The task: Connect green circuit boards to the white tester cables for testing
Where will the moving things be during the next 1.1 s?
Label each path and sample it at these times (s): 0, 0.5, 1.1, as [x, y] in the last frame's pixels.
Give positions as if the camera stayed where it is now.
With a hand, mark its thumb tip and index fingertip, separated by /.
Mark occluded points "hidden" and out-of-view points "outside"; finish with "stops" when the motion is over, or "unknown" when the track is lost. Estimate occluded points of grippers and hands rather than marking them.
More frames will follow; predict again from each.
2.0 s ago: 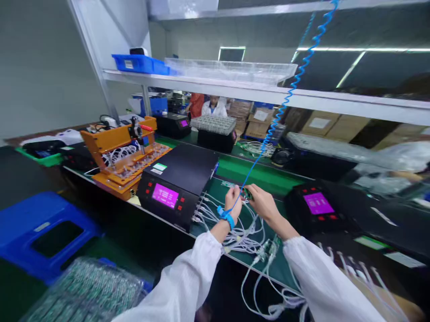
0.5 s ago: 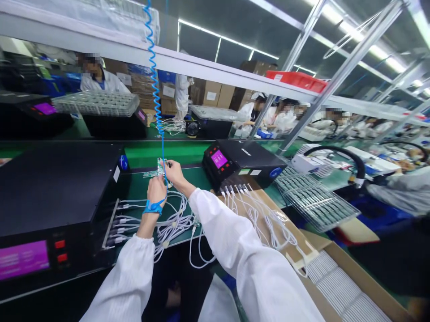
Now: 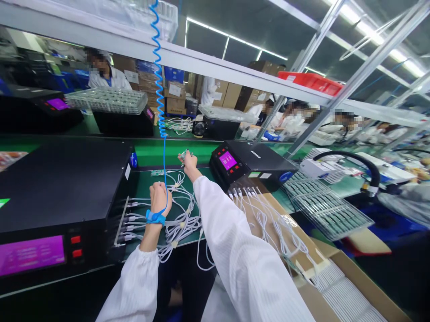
left hand: [164, 186]/[167, 186] [156, 186]/[156, 181] [158, 172]/[153, 172]
right hand: [182, 150]/[181, 152] [161, 172]/[156, 166] [168, 167]/[161, 162]

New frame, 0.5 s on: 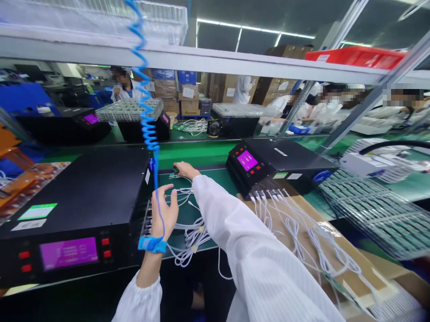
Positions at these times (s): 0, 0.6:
left hand: [173, 190]/[173, 185] [175, 176]/[170, 175]

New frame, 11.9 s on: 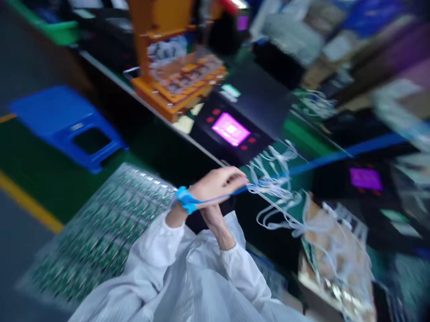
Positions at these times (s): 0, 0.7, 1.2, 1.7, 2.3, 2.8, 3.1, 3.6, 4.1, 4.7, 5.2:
bunch of green circuit boards: hidden [398, 109] [321, 114] [313, 107] [319, 109] [319, 108] [324, 109] [332, 112] [340, 109] [331, 124] [326, 126]
white tester cable: hidden [321, 153] [276, 146] [297, 147] [301, 146] [302, 145] [300, 146] [303, 148] [307, 148] stops
left hand: [249, 181]/[249, 183] [411, 126]/[384, 128] [334, 116]/[331, 116] [325, 105]/[323, 103] [327, 110]/[327, 107] [326, 109]/[327, 107] unknown

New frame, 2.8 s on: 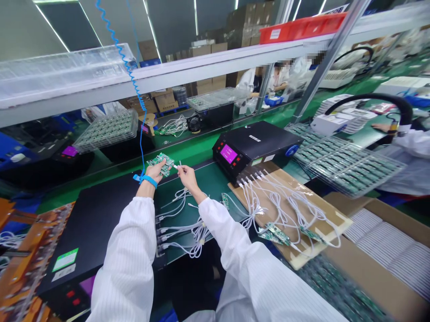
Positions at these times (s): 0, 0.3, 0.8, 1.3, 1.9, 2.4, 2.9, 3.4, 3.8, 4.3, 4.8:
bunch of green circuit boards: [162, 164] [164, 163] [167, 163] [167, 159] [176, 167] [177, 167] [178, 167] [179, 166] [181, 168] [175, 168] [174, 167]
right hand: [177, 166]/[176, 170] [177, 166]/[177, 170] [180, 165]/[182, 166] [176, 172]/[178, 166] [185, 169]/[182, 167] [185, 166]/[183, 167] [184, 166]/[183, 166] [185, 164]/[185, 165] [187, 166]/[185, 167] [180, 169]/[181, 169] [178, 167]/[178, 169]

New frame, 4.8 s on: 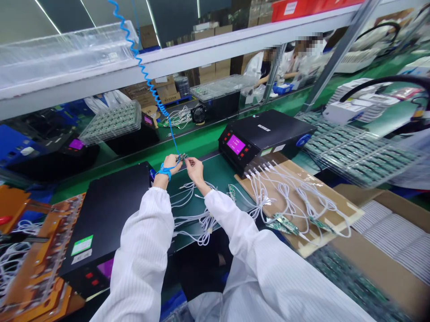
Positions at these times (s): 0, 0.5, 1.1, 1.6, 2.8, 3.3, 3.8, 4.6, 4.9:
bunch of green circuit boards: [180, 158] [170, 155] [175, 163] hidden [176, 160] [176, 160] [177, 161] [178, 160] [184, 161]
white tester cable: [183, 201] [183, 201] [184, 200] [185, 199] [188, 194] [188, 194] [189, 195] [195, 191] [195, 192]
left hand: [181, 162]/[182, 164] [176, 155]/[174, 156] [176, 154]/[176, 152] unknown
right hand: [184, 159]/[184, 161] [177, 165]/[175, 163] [182, 189]/[181, 190] [179, 181]/[178, 180] [188, 166]/[186, 167] [188, 165]/[186, 166] [189, 166]/[185, 167] [199, 159]/[196, 154] [193, 158]/[193, 159]

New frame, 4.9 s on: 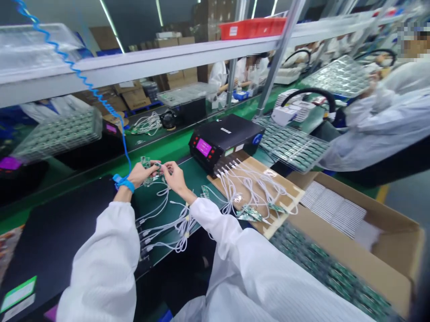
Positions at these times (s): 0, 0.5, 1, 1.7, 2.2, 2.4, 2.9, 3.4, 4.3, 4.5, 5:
bunch of green circuit boards: [151, 170] [150, 171] [147, 170] [150, 172] [150, 171] [147, 170] [122, 161] [119, 163] [134, 166] [135, 167] [136, 170]
left hand: [162, 168]/[159, 165] [159, 165]/[161, 165] [161, 166]/[161, 164] [165, 169]/[163, 169] [164, 167]/[162, 166] [159, 160]/[159, 165] [138, 156]/[134, 154] [132, 160]/[129, 158] [140, 165]/[139, 165] [142, 164]/[142, 169] [154, 167]/[150, 168]
right hand: [161, 166]/[161, 166] [162, 166]/[161, 166] [162, 163]/[161, 165] [162, 168]/[163, 169] [161, 166]/[161, 167] [166, 156]/[162, 160] [153, 172]/[154, 171] [148, 176]/[149, 176] [186, 188]/[185, 182] [189, 186]/[186, 183] [181, 190]/[177, 188]

